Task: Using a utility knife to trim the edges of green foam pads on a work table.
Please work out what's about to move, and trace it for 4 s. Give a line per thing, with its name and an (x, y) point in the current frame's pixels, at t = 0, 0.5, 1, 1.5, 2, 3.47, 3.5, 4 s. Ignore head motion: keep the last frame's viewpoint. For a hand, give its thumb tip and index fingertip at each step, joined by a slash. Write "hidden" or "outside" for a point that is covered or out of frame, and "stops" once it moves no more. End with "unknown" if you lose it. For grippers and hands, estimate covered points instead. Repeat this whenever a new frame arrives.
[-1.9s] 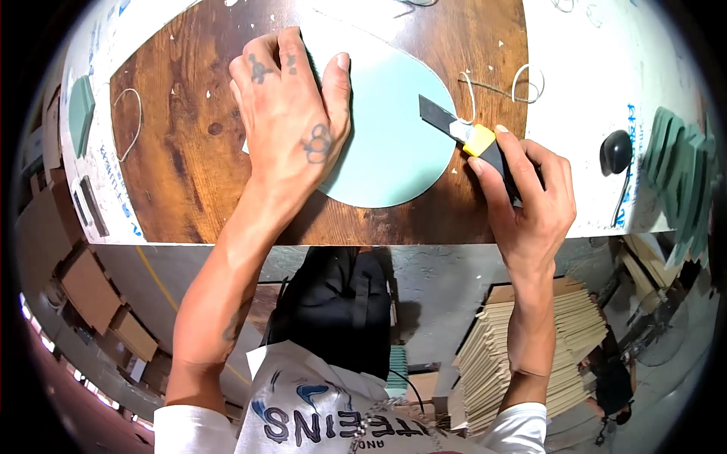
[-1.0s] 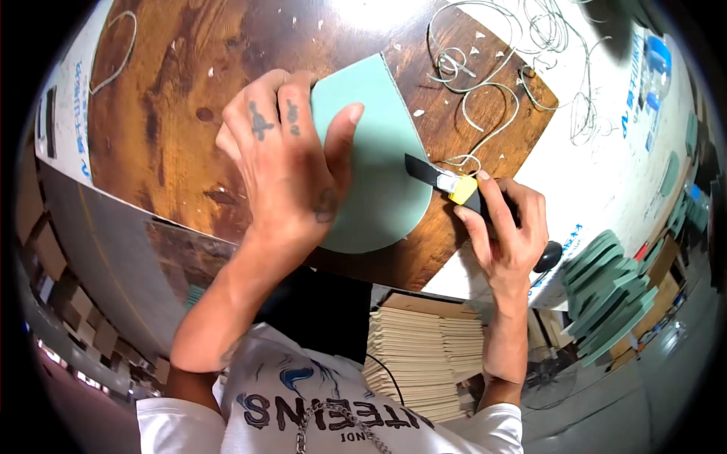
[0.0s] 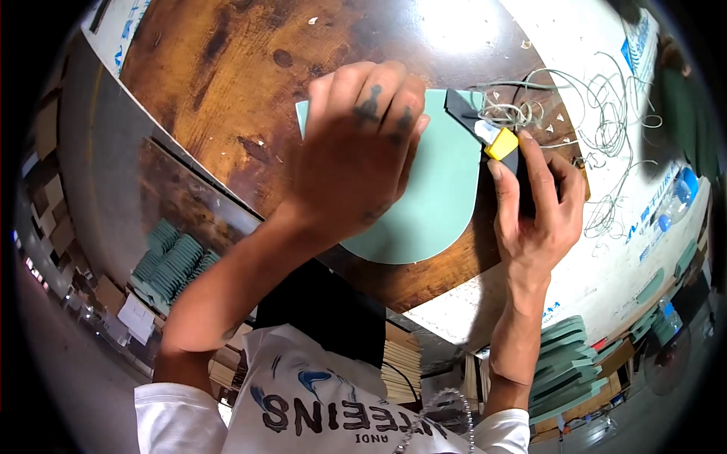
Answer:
green arch-shaped pad: (398, 170) (412, 199) (384, 250) (449, 234) (450, 137) (336, 187) (336, 189) (330, 203)
yellow and black utility knife: (501, 144) (607, 117) (382, 334) (424, 358) (417, 254) (389, 315) (386, 313) (364, 310)
left hand: (420, 119)/(422, 86) (415, 151)/(431, 125) (350, 302)/(418, 260) (448, 205)/(459, 103) (471, 104)/(498, 51) (310, 261)/(343, 228) (313, 261)/(342, 229) (342, 264)/(335, 231)
right hand: (492, 164)/(525, 136) (605, 129)/(605, 119) (365, 319)/(354, 317) (428, 367)/(416, 334) (400, 272)/(435, 268) (376, 326)/(394, 303) (371, 323)/(393, 302) (343, 315)/(369, 303)

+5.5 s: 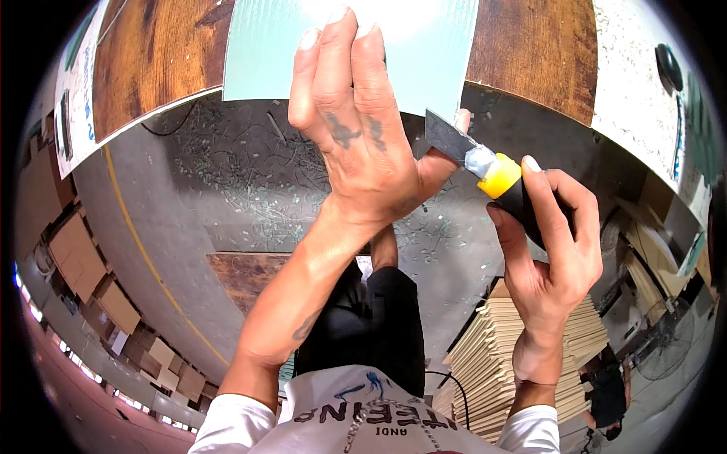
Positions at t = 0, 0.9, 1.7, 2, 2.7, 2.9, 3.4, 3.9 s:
green arch-shaped pad: (358, 40) (357, 29) (357, 32) (355, 26) (354, 8) (356, 1) outside (360, 5)
yellow and black utility knife: (500, 177) (488, 165) (508, 184) (503, 176) (482, 143) (487, 145) (490, 156) (499, 137)
left hand: (452, 117)/(375, 30) (449, 122)/(381, 47) (467, 131)/(386, 57) (463, 131)/(366, 57) (465, 145)/(362, 62) (404, 128)/(363, 31) unknown
right hand: (493, 213)/(524, 164) (492, 204)/(516, 152) (501, 219)/(532, 161) (507, 215)/(531, 152) (489, 188)/(515, 125) (496, 185)/(515, 130) (498, 186)/(514, 136) (498, 174)/(524, 117)

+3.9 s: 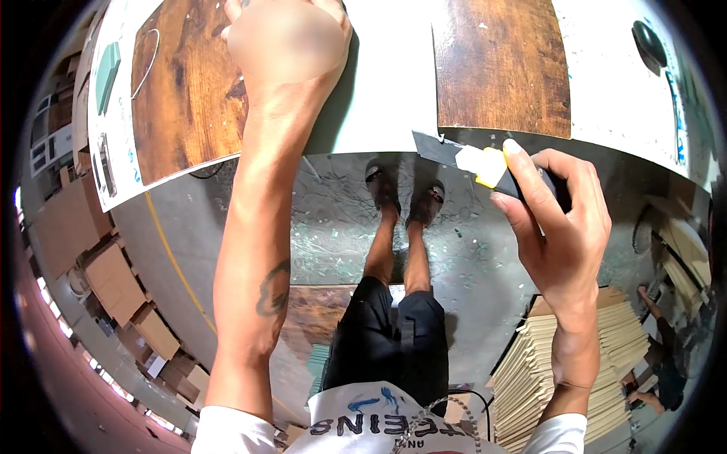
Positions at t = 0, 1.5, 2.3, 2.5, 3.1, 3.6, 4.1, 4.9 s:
green arch-shaped pad: (361, 66) (368, 67) (362, 32) (364, 39) (363, 43) (317, 17) outside outside
yellow and black utility knife: (491, 168) (477, 76) (501, 66) (495, 62) (491, 19) outside (470, 5) (469, 0)
left hand: outside (311, 3)/outside (443, 25)/outside (455, 138)/outside (428, 130)/outside (280, 93)/outside outside outside
right hand: (496, 200)/(507, 148) (494, 113)/(493, 53) (503, 98)/(518, 50) (502, 97)/(515, 46) (505, 49)/outside (473, 28)/outside (484, 39)/outside (477, 27)/outside

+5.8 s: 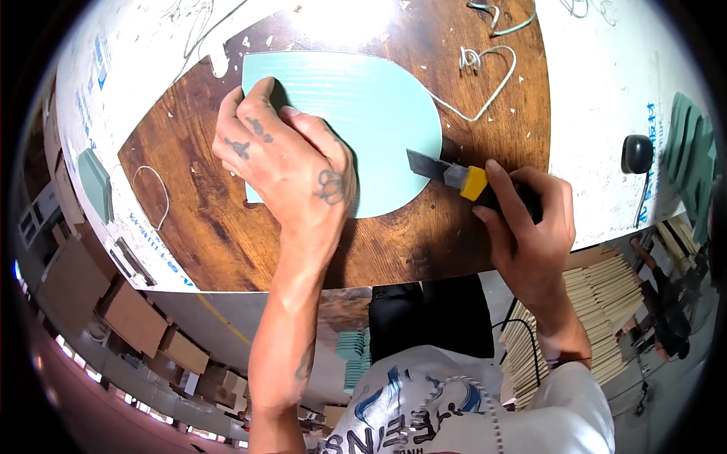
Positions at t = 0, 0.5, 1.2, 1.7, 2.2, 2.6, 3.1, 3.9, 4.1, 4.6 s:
green arch-shaped pad: (341, 131) (342, 131) (333, 127) (332, 127) (327, 139) (421, 143) (442, 236) outside (416, 448) outside
yellow and black utility knife: (474, 184) (472, 128) (459, 92) (329, 41) outside (516, 216) (530, 231) outside (571, 440) outside
left hand: (295, 118)/(273, 83) (292, 117)/(267, 90) (296, 121)/(277, 126) (307, 125)/(290, 121) (331, 106)/(293, 63) (403, 106)/(362, 87) (413, 218)/(371, 169) outside/(325, 422) (299, 447)/(306, 413) outside/(273, 413)
right hand: (479, 212)/(489, 166) (489, 156)/(485, 116) (481, 116)/(460, 64) (362, 50)/(320, 17) outside (496, 216)/(489, 217) (492, 248)/(500, 209) outside/(500, 441) outside/(501, 423) outside

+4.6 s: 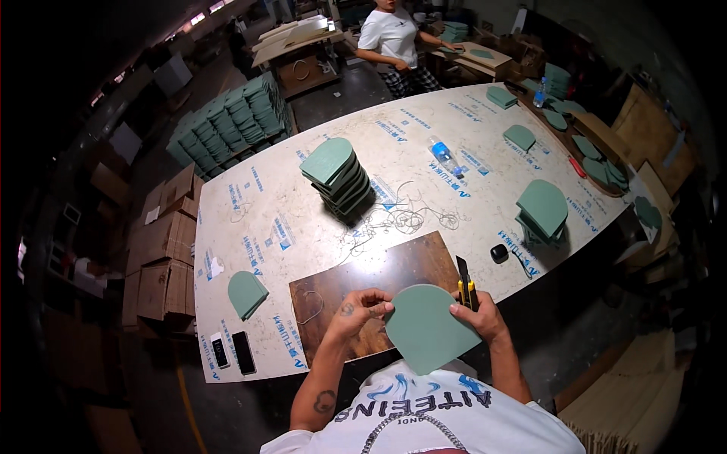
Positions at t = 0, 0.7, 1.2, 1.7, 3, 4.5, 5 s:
green arch-shaped pad: (431, 328) (434, 328) (427, 324) (389, 289) (403, 295) stops
yellow and black utility knife: (467, 288) (488, 289) (479, 279) (461, 286) (436, 316) (435, 311) (439, 304)
left hand: (391, 307)/(393, 301) (400, 313)/(399, 307) (387, 298)/(391, 298) (384, 301)/(383, 286) (431, 317)/(416, 273) (431, 311)/(415, 274) (433, 305)/(416, 274)
right hand: (451, 309)/(450, 304) (467, 310)/(469, 297) (461, 297)/(457, 289) (448, 283)/(443, 285) (438, 327)/(444, 313) (436, 322)/(443, 310) (436, 315)/(446, 305)

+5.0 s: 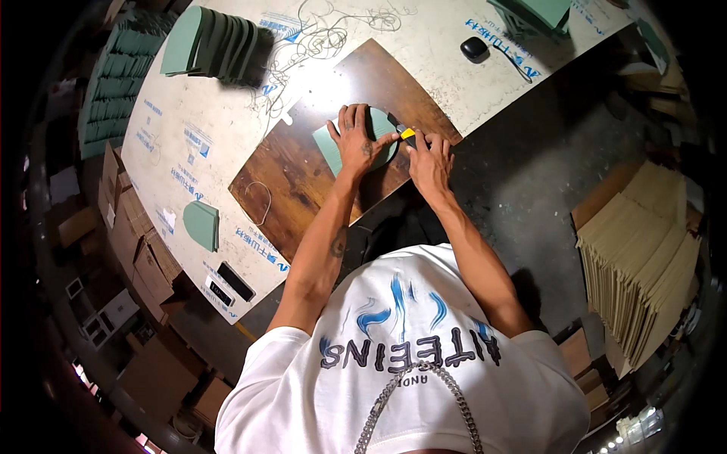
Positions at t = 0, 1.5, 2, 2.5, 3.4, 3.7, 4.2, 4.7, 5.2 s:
green arch-shaped pad: (357, 138) (385, 240) (340, 342) (322, 441) (328, 103) (339, 62) outside outside outside
yellow and black utility knife: (407, 134) (441, 141) (593, 221) (642, 355) (548, 97) (448, 15) outside (381, 18) (324, 43)
tangle of thin edge trimmings: (320, 40) (320, 40) (320, 40) (320, 40) (320, 40) (320, 40) (320, 40) (320, 40) (303, 48)
left hand: (399, 138)/(362, 105) (365, 159)/(361, 161) (234, 240)/(256, 214) (214, 376)/(215, 326) (284, 206)/(309, 176) (281, 94)/(295, 91) (282, 67)/(252, 87) (234, 128)/(228, 158) (325, 62)/(303, 51)
right hand: (408, 150)/(416, 133) (411, 187)/(392, 163) (494, 270)/(463, 161) (530, 388)/(523, 221) (467, 99)/(461, 51) (422, 23)/(404, 18) outside (379, 26)/(384, 11) (310, 44)/(313, 49)

